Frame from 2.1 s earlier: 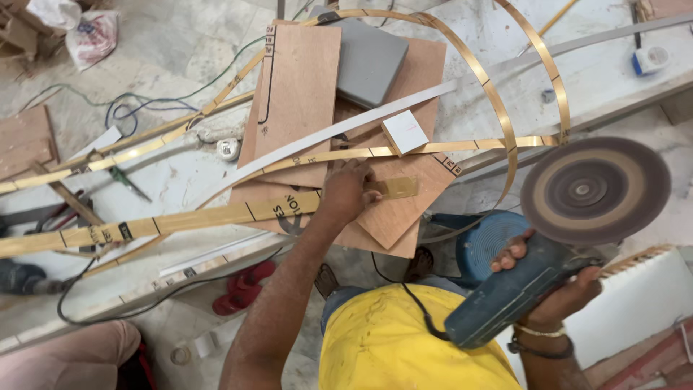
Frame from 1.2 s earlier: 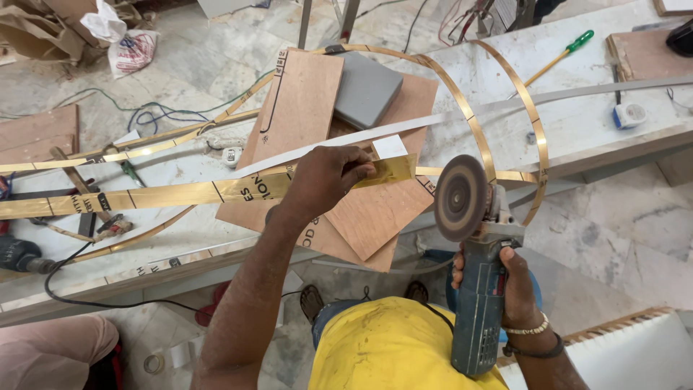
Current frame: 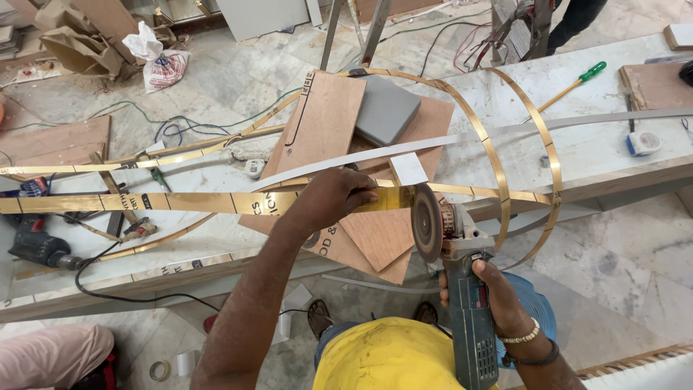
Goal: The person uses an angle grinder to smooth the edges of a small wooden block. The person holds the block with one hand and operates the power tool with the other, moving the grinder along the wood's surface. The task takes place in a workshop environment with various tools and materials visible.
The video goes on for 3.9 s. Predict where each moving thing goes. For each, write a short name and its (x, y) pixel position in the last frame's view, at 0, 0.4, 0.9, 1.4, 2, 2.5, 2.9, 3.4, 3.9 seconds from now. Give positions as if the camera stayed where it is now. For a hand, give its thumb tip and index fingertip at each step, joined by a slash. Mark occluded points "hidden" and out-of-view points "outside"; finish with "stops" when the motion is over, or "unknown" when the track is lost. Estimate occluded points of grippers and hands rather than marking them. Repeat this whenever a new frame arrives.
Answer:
blue angle grinder: (463, 282) (464, 281) (464, 282) (465, 280) (501, 321) (461, 361) (469, 338) (466, 336) (463, 339)
wide gold edge-banding strip: (206, 202) (207, 202) (209, 202) (211, 203) (242, 219) (255, 221) (257, 228) stops
left hand: (375, 198)/(373, 193) (376, 199)/(375, 192) (377, 198)/(374, 191) (379, 198)/(375, 192) (389, 242)/(399, 229) (399, 258)/(408, 240) stops
right hand: (478, 261)/(447, 270) (477, 259)/(447, 271) (476, 261)/(446, 271) (478, 259)/(446, 272) (527, 302)/(490, 298) (486, 343)/(460, 339) (481, 312)/(459, 318) (475, 309)/(454, 320) (473, 314)/(453, 323)

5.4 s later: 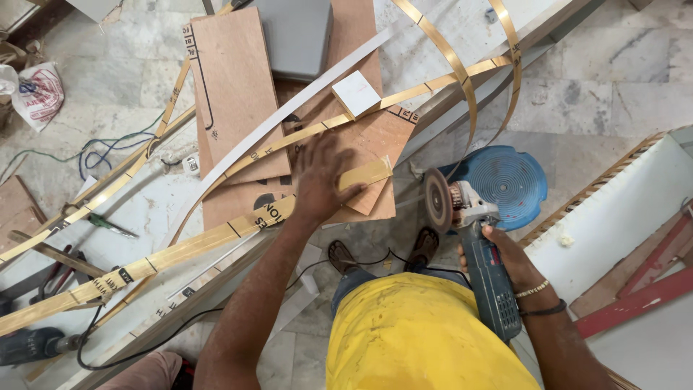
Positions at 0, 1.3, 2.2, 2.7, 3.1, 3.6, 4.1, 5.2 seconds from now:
blue angle grinder: (476, 249) (479, 241) (469, 240) (466, 239) (467, 244) (468, 249) (469, 249) (467, 243)
wide gold edge-banding strip: (206, 241) (216, 250) (221, 246) stops
small plywood piece: (360, 153) (359, 163) stops
left hand: (364, 189)/(351, 153) (380, 202)/(375, 187) (386, 203)/(381, 183) (387, 204)/(381, 186) (387, 203)/(382, 185) (388, 200)/(381, 185) (386, 200)/(381, 183) (388, 203)/(382, 191)
right hand: (487, 226)/(465, 238) (492, 218)/(467, 229) (473, 214)/(456, 230) (468, 210)/(452, 227) (469, 214)/(452, 229) (469, 221)/(455, 238) (472, 223)/(458, 239) (467, 216)/(454, 232)

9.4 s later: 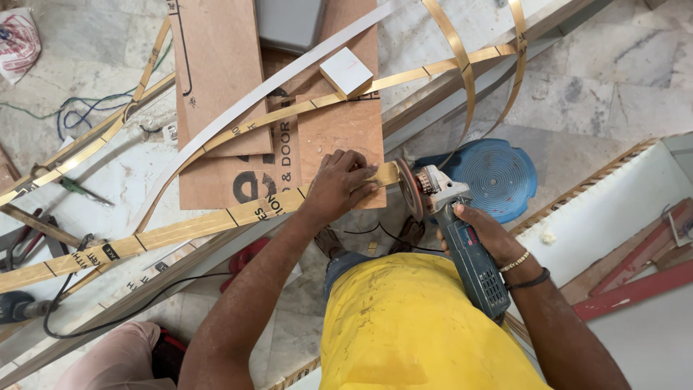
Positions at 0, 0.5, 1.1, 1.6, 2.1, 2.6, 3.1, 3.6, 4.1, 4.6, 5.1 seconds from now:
blue angle grinder: (455, 233) (456, 239) (463, 244) (459, 227) (459, 223) (461, 231) (460, 237) (458, 237) (457, 235) stops
right hand: (458, 204)/(443, 221) (458, 212)/(445, 228) (470, 219)/(453, 236) (465, 201)/(447, 215) (462, 196)/(445, 209) (464, 203)/(447, 218) (465, 209)/(450, 224) (464, 212)/(448, 223) (465, 210)/(446, 220) (465, 208)/(446, 220) (466, 204)/(446, 217)

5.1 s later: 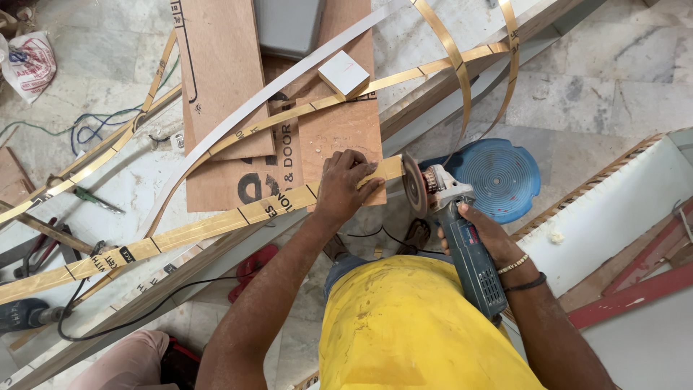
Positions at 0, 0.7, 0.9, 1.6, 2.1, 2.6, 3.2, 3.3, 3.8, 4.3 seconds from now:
blue angle grinder: (457, 231) (454, 229) (460, 229) (482, 237) (458, 236) (459, 232) (457, 233) (457, 234) (454, 237) (452, 241)
right hand: (464, 204)/(445, 217) (459, 200)/(441, 218) (467, 205)/(446, 213) (493, 211)/(463, 229) (460, 204)/(443, 219) (458, 201)/(441, 215) (461, 203)/(443, 219) (461, 204)/(443, 220) (460, 208)/(442, 224) (459, 213)/(440, 228)

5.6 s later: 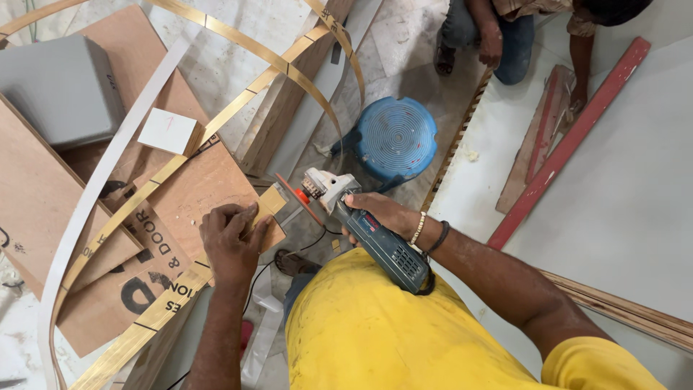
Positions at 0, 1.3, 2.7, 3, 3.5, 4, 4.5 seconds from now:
blue angle grinder: (360, 225) (357, 216) (366, 234) (368, 243) (368, 232) (360, 223) (355, 222)
wide gold edge-banding strip: (152, 320) (113, 367) (113, 372) stops
right hand: (350, 196)/(341, 215) (341, 192)/(340, 209) (351, 209)/(350, 227) (355, 218)/(350, 234) (356, 208)/(349, 222) (346, 199)/(343, 212) (340, 199)/(339, 210)

